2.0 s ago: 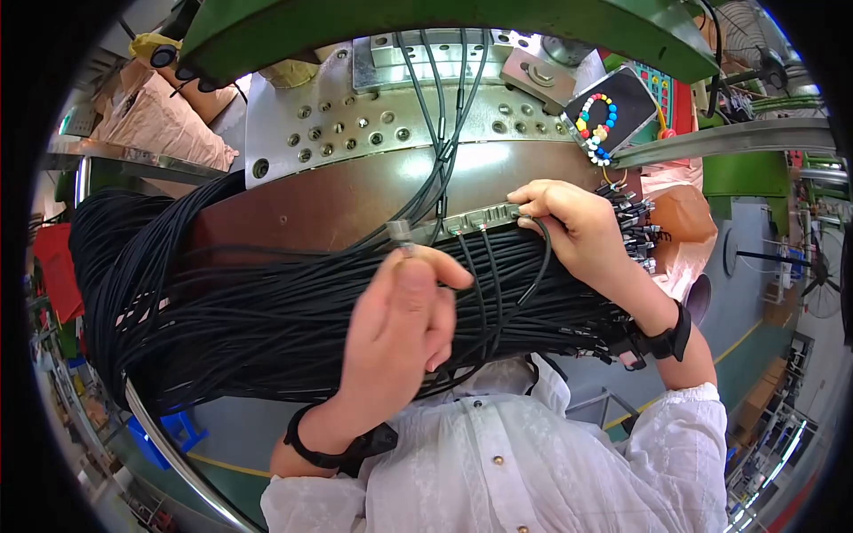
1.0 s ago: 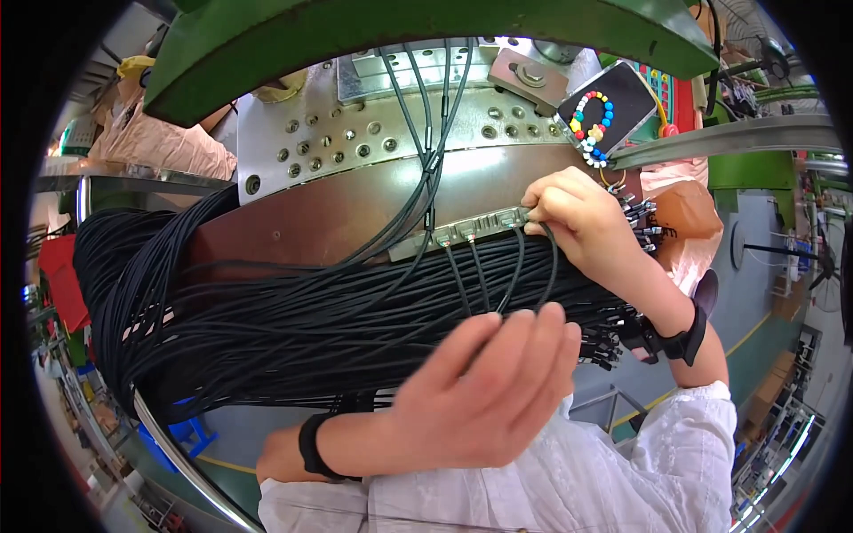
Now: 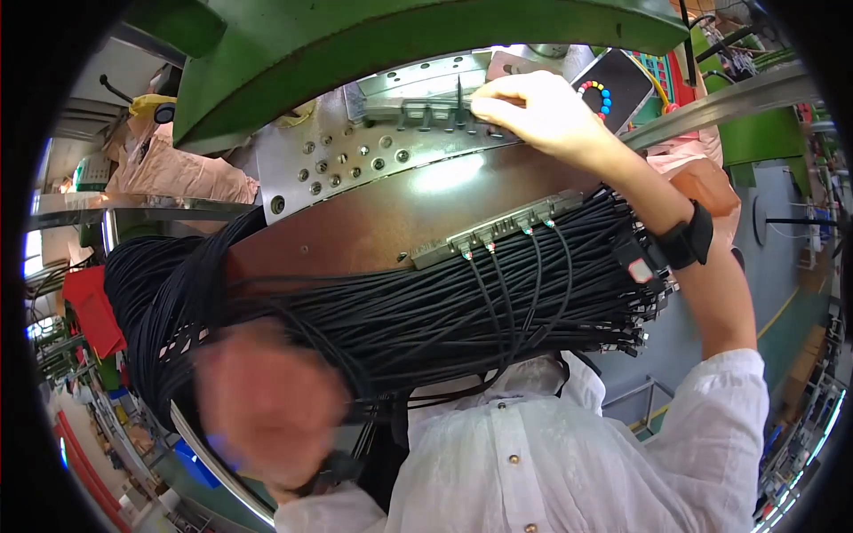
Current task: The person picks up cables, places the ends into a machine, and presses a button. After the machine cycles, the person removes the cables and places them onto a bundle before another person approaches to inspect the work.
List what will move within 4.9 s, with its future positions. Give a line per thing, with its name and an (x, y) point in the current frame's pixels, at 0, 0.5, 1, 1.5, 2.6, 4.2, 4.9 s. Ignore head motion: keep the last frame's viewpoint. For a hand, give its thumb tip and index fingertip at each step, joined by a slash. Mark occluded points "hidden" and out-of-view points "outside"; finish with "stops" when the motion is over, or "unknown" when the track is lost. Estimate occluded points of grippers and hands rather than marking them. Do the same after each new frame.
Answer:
slotted metal jig bar: (498, 229) (495, 228) (427, 153) hidden hidden hidden hidden
slotted metal jig bar: (440, 109) (474, 160) stops
bunch of four black cables: (522, 293) (522, 293) (468, 239) (427, 161) (442, 161) (358, 195) (358, 195)
black plastic molding runner: (446, 120) (477, 172) stops
left hand: (213, 347)/(243, 381) (432, 252)/(429, 230) (437, 187)/(464, 210) (441, 54)/(466, 69) (406, 86)/(404, 60) (381, 385)/(365, 362) (382, 368)/(367, 347)
right hand: (479, 108)/(485, 107) (537, 235)/(553, 232) (478, 152)/(469, 140) (515, 40)/(521, 34) (491, 69)/(495, 59) (664, 283)/(659, 273) (613, 301)/(610, 291)

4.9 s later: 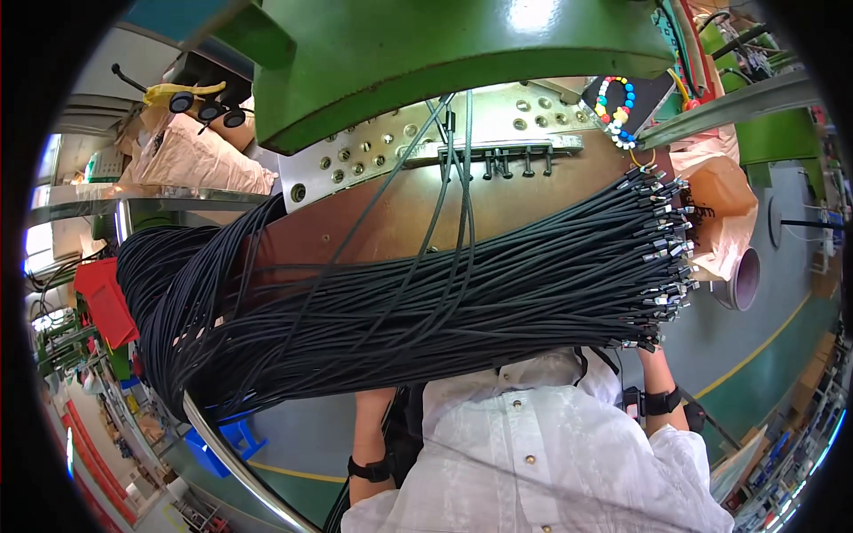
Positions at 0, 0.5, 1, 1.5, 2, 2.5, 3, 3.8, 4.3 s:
slotted metal jig bar: (493, 149) (493, 149) (482, 144) (521, 153) (521, 153) (521, 153) (492, 160) (480, 208) (551, 186)
bunch of four black cables: hidden hidden (355, 272) (319, 264) (630, 236) (567, 281) (490, 267) (476, 279) (485, 276)
black plastic molding runner: (497, 160) (497, 160) (494, 144) (496, 185) hidden hidden hidden hidden hidden
left hand: (396, 362)/(380, 341) (600, 434)/(629, 331) (351, 304)/(347, 271) (327, 279)/(326, 273) (634, 256)/(605, 256) (573, 307)/(584, 316) (492, 287)/(523, 293) (478, 299)/(506, 316) (488, 297)/(514, 317)
right hand: (630, 296)/(626, 285) (627, 189)/(613, 143) (536, 157)/(532, 125) (527, 203)/(525, 184) (684, 327)/(679, 325) (627, 270)/(601, 266) (529, 169)/(521, 137) (504, 205)/(491, 195) (516, 237)/(498, 228)

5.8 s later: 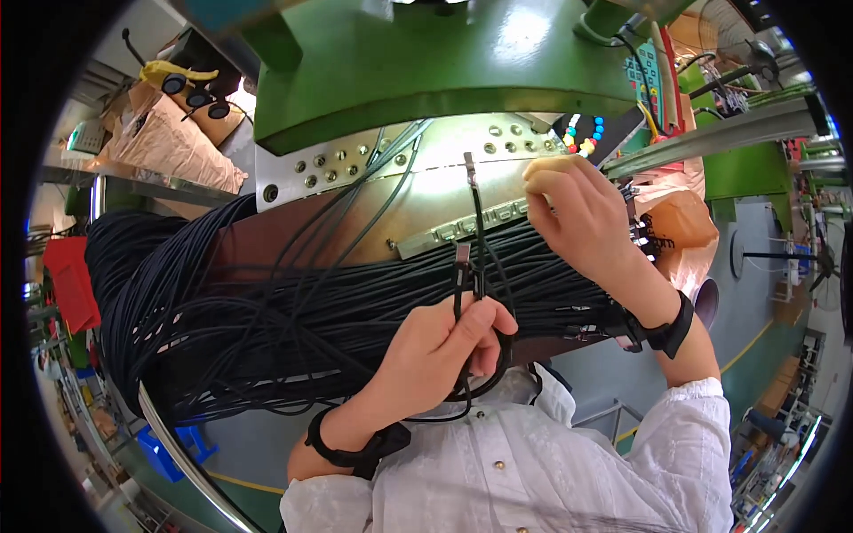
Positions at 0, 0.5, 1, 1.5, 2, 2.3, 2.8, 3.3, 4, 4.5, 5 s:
slotted metal jig bar: hidden hidden hidden hidden hidden hidden (390, 96) (444, 156) stops
slotted metal jig bar: (477, 224) (474, 221) (476, 220) (483, 213) (483, 213) (483, 213) (483, 213) (449, 220) hidden hidden hidden
bunch of four black cables: (380, 171) (380, 171) (380, 171) (380, 171) (380, 171) (455, 154) (449, 181) (135, 223) (183, 208) stops
bunch of four black cables: (476, 282) (488, 278) (493, 277) (516, 266) (520, 269) (512, 274) (512, 274) (512, 274) (419, 176) (439, 175) (401, 183)
black plastic molding runner: hidden hidden hidden hidden hidden hidden (397, 93) (460, 172) stops
left hand: (497, 308)/(506, 339) (366, 202)/(431, 185) (430, 231)/(459, 257) (482, 294)/(470, 306) (417, 179)/(398, 159) (445, 79)/(474, 98) (439, 175)/(463, 221) (57, 199)/(65, 201) (422, 57)/(449, 82) (391, 87)/(410, 57) (372, 395)/(383, 327)
right hand: (528, 189)/(525, 184) (506, 218)/(509, 209) (513, 223)/(512, 209) (575, 189)/(574, 180) (537, 214)/(539, 203) (515, 100)/(510, 90) (442, 83)/(451, 83) (489, 194)/(479, 172) (512, 43)/(504, 45) (477, 67)/(475, 64) (681, 219)/(679, 190)

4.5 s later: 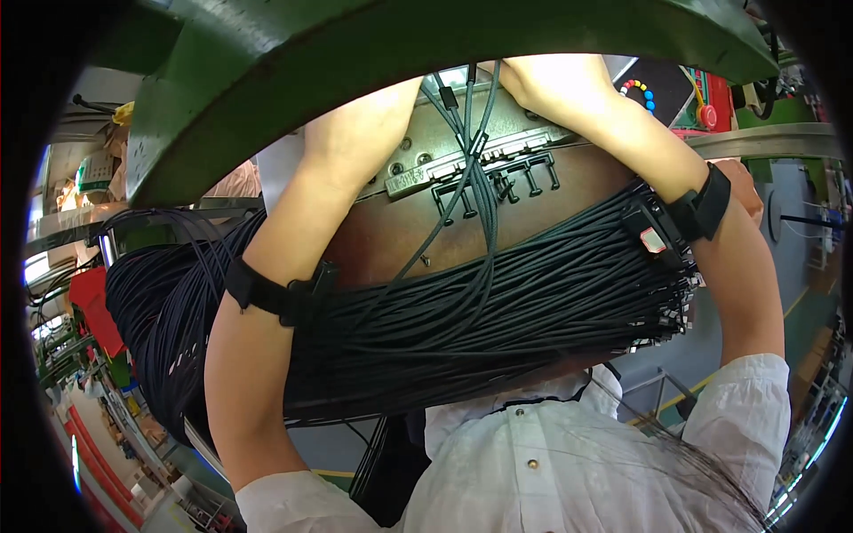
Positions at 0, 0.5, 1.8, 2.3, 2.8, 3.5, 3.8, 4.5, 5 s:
slotted metal jig bar: (473, 161) (473, 161) (473, 161) (473, 161) (473, 161) (520, 191) (558, 203) (527, 252) (527, 252)
bunch of four black cables: (475, 167) (449, 197) stops
bunch of four black cables: hidden hidden hidden hidden (359, 311) (642, 283) (647, 328) (533, 313) (527, 303)
black plastic molding runner: (497, 183) (497, 183) (497, 183) (519, 219) hidden hidden hidden hidden hidden
left hand: (406, 73)/(422, 35) (420, 427)/(428, 351) (527, 480)/(555, 399) (413, 351)/(381, 266) (366, 319)/(361, 294) (626, 321)/(599, 306) (643, 350)/(646, 368) (547, 329)/(564, 319) (530, 324)/(554, 326)
right hand: (505, 39)/(501, 35) (742, 218)/(739, 183) (732, 233)/(729, 211) (568, 209)/(554, 192) (684, 216)/(679, 179) (553, 189)/(537, 162) (575, 202)/(557, 183) (572, 288)/(547, 303) (577, 251)/(558, 224)

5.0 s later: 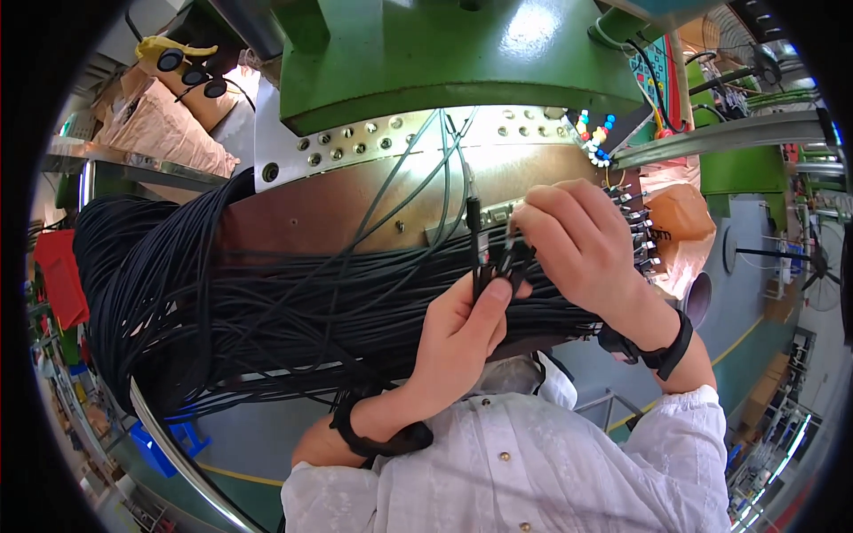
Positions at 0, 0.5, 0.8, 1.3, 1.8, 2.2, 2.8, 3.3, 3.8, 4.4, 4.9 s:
slotted metal jig bar: (500, 216) (500, 216) (500, 216) (479, 222) (480, 221) (498, 210) (498, 210) (501, 215) stops
bunch of four black cables: (493, 269) (466, 283) (481, 292) (449, 265) (450, 262) (481, 267) (497, 268) (516, 272) (522, 269) (544, 255) (538, 273)
left hand: (496, 287)/(516, 294) (477, 300)/(499, 313) (481, 297)/(502, 307) (446, 268)/(479, 279) (440, 258)/(472, 281) (483, 272)/(513, 301) (503, 275)/(532, 305) (482, 301)/(530, 334) (527, 306)/(557, 334) (573, 286)/(586, 306) (389, 68)/(409, 82)
right hand: (539, 228)/(525, 198) (514, 237)/(505, 213) (507, 232)/(500, 219) (501, 228)/(502, 220) (505, 230)/(502, 223) (517, 233)/(512, 222) (521, 236)/(517, 219) (552, 215)/(551, 205) (547, 216)/(545, 207) (582, 195)/(582, 192) (570, 210)/(572, 209)

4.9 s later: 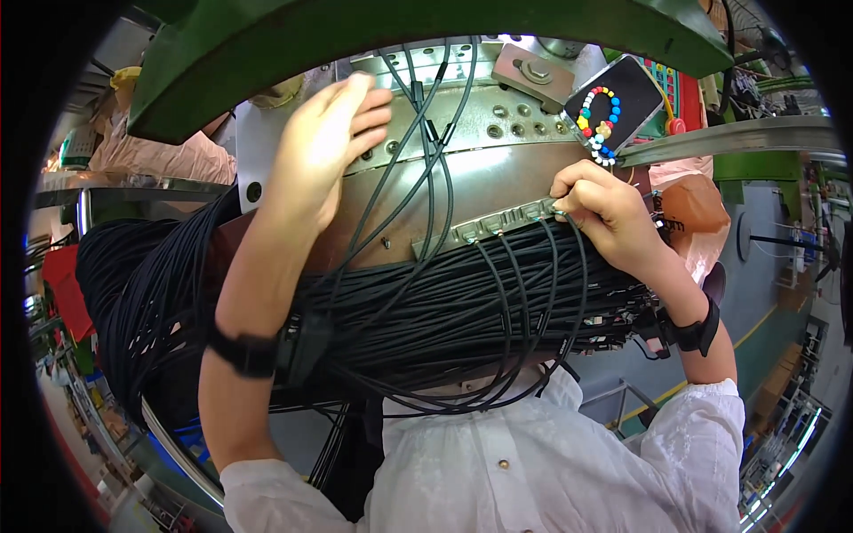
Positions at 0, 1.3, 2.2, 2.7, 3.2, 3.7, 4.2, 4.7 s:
slotted metal jig bar: hidden (454, 150) (454, 150) (454, 150) (454, 150) (454, 150) (454, 150) (472, 174)
bunch of four black cables: (432, 153) (168, 186) hidden hidden hidden hidden hidden hidden
bunch of four black cables: (536, 282) (526, 288) (436, 166) (432, 172) (430, 183) stops
black plastic molding runner: hidden (461, 162) (461, 162) (461, 162) (461, 162) (461, 162) (461, 162) (510, 160)
left hand: (364, 74)/(390, 85) (66, 221)/(88, 213) (405, 59)/(416, 73) (368, 75)/(384, 53) (356, 392)/(345, 371) (347, 373)/(337, 352) (456, 454)/(474, 397) (386, 297)/(374, 251)
right hand: (572, 212)/(573, 211) (501, 183)/(492, 154) (497, 33)/(496, 39) (502, 56)/(508, 61) (634, 302)/(632, 287) (601, 309)/(600, 296) (610, 394)/(603, 388) (527, 185)/(503, 143)

